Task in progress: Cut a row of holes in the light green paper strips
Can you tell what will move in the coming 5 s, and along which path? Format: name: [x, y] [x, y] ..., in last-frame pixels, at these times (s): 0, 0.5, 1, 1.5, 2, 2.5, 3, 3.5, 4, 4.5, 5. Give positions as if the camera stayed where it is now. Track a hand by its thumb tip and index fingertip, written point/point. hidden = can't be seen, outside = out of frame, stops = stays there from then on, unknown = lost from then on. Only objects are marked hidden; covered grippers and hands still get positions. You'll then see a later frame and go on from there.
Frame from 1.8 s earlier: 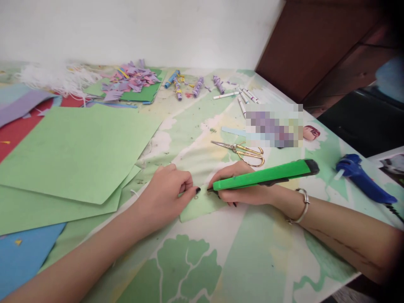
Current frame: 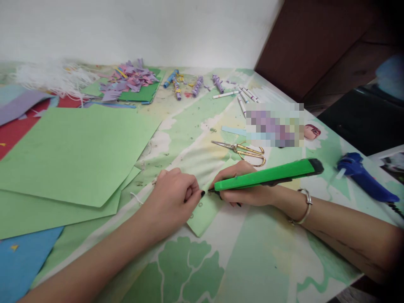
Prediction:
green utility knife: [268, 177] [265, 170] [267, 176] [268, 178] [269, 178] [275, 180] [276, 183] [281, 190] [280, 189] [271, 185] [272, 164]
left hand: [199, 190]/[192, 200] [198, 190]/[192, 201] [197, 190]/[191, 201] [197, 190]/[191, 201] [197, 191]/[191, 201] [198, 197]/[194, 215] [201, 202]/[193, 221] [202, 203]/[194, 222] [202, 203]/[193, 222] [200, 202]/[194, 220] [208, 205]/[197, 220]
right hand: [224, 194]/[212, 194] [225, 193]/[214, 193] [224, 194]/[212, 194] [224, 194]/[211, 193] [225, 193]/[214, 193] [225, 193]/[214, 190] [226, 200]/[216, 199] [225, 201]/[217, 199] [225, 200]/[218, 200] [225, 202]/[218, 200] [231, 170]/[219, 165]

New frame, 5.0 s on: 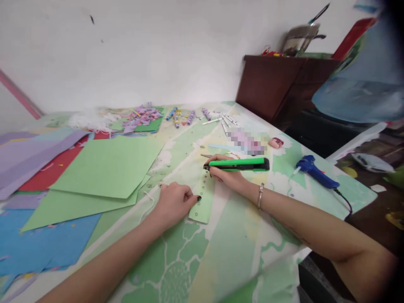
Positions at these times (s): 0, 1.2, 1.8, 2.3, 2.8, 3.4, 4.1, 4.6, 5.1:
green utility knife: [237, 164] [210, 222] stops
light green paper strip with holes: [204, 195] [185, 177] [187, 179] [188, 180] [187, 181] [188, 184] [189, 189] [190, 196] [190, 196]
left hand: [197, 196]/[190, 206] [179, 188]/[173, 199] [179, 187]/[177, 192] [181, 188]/[178, 196] [182, 188]/[180, 195] [172, 185]/[180, 194] [185, 201]/[187, 193] [187, 207]/[190, 199] [185, 204]/[189, 198]
right hand: [212, 171]/[204, 169] [192, 181]/[193, 191] [190, 197]/[194, 202] [192, 200]/[190, 202] [192, 200]/[189, 202] [190, 200]/[185, 198] [188, 214]/[183, 205] [192, 213]/[185, 212] [192, 214]/[185, 213]

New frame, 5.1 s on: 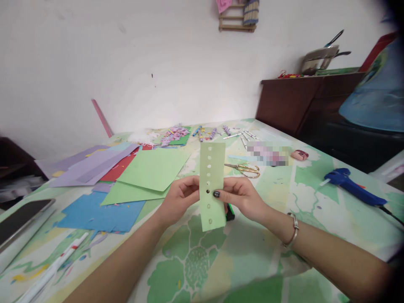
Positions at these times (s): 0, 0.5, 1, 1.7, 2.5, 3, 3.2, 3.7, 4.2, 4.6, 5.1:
light green paper strip with holes: [212, 184] [213, 184] [212, 182] [212, 182] [211, 186] [207, 197] [207, 200] [210, 191] stops
left hand: [208, 191]/[211, 188] [199, 180]/[197, 184] [198, 178]/[203, 182] [205, 192]/[208, 190] [204, 198]/[210, 185] [207, 215]/[215, 197] [206, 217]/[212, 202] [210, 197]/[210, 187] [210, 190]/[210, 190] stops
right hand: [213, 194]/[208, 196] [216, 192]/[210, 194] [214, 191]/[208, 191] [214, 193]/[208, 192] [213, 194]/[215, 200] [213, 203]/[218, 207] [213, 204]/[218, 209] [213, 194]/[214, 200] [215, 191]/[216, 197] [213, 195]/[215, 200] [214, 191]/[214, 197]

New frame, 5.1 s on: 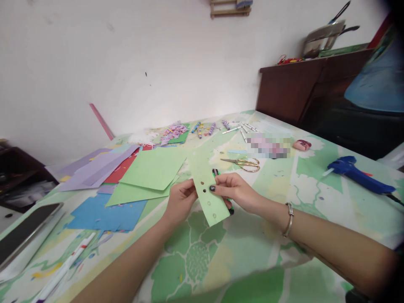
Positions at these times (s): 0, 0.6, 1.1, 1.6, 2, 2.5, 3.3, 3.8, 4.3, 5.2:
green utility knife: [216, 174] [216, 174] [216, 174] [220, 196] [221, 196] [224, 188] [241, 167] [213, 150] [212, 151] [210, 153]
light green paper strip with holes: [207, 186] [206, 179] [202, 179] [204, 186] [204, 186] [204, 181] [205, 178] stops
left hand: [206, 186]/[207, 186] [203, 182]/[209, 183] [207, 186]/[208, 183] [202, 187]/[200, 183] [212, 199]/[207, 191] [215, 208]/[210, 203] [217, 201]/[216, 196] [218, 198]/[224, 189] [214, 197]/[220, 190] [216, 198]/[221, 191]
right hand: [210, 189]/[212, 194] [212, 184]/[213, 190] [226, 187]/[215, 188] [226, 185]/[215, 181] [234, 184]/[220, 176] [233, 182]/[225, 166] [231, 163]/[224, 156] [212, 168]/[212, 166] [216, 173]/[218, 171] [218, 174]/[216, 174]

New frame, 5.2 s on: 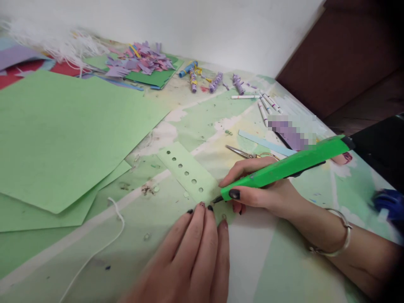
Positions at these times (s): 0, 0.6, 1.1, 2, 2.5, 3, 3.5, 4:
green utility knife: [282, 170] [290, 172] [289, 172] [283, 164] [299, 174] [296, 173] [293, 171] [289, 165]
light green paper strip with holes: [193, 179] [193, 179] [193, 180] [201, 189] [198, 192] stops
left hand: [213, 257]/[225, 230] [211, 255]/[225, 229] [210, 255]/[225, 231] [203, 205]/[199, 170] [202, 205]/[190, 173] [201, 195]/[176, 180] [202, 197]/[178, 183] [203, 196]/[189, 181]
right hand: [227, 192]/[223, 191] [228, 194]/[223, 192] [230, 194]/[226, 194] [229, 195]/[222, 192] [223, 208]/[223, 205] [238, 214]/[221, 207] [233, 207]/[221, 206] [227, 201]/[219, 203]

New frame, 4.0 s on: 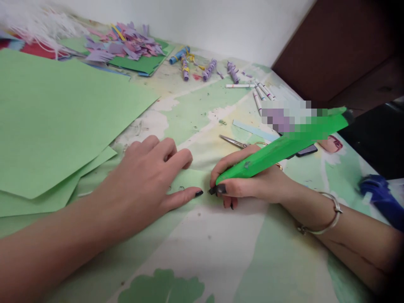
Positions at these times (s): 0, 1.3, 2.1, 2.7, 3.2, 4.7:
light green paper strip with holes: [188, 182] [190, 189] [191, 188] [191, 189] [191, 189] [192, 208]
left hand: [196, 186]/[182, 172] [194, 186]/[208, 181] [195, 184]/[209, 179] [195, 183]/[210, 178] [197, 186]/[204, 178] [184, 188]/[202, 189]

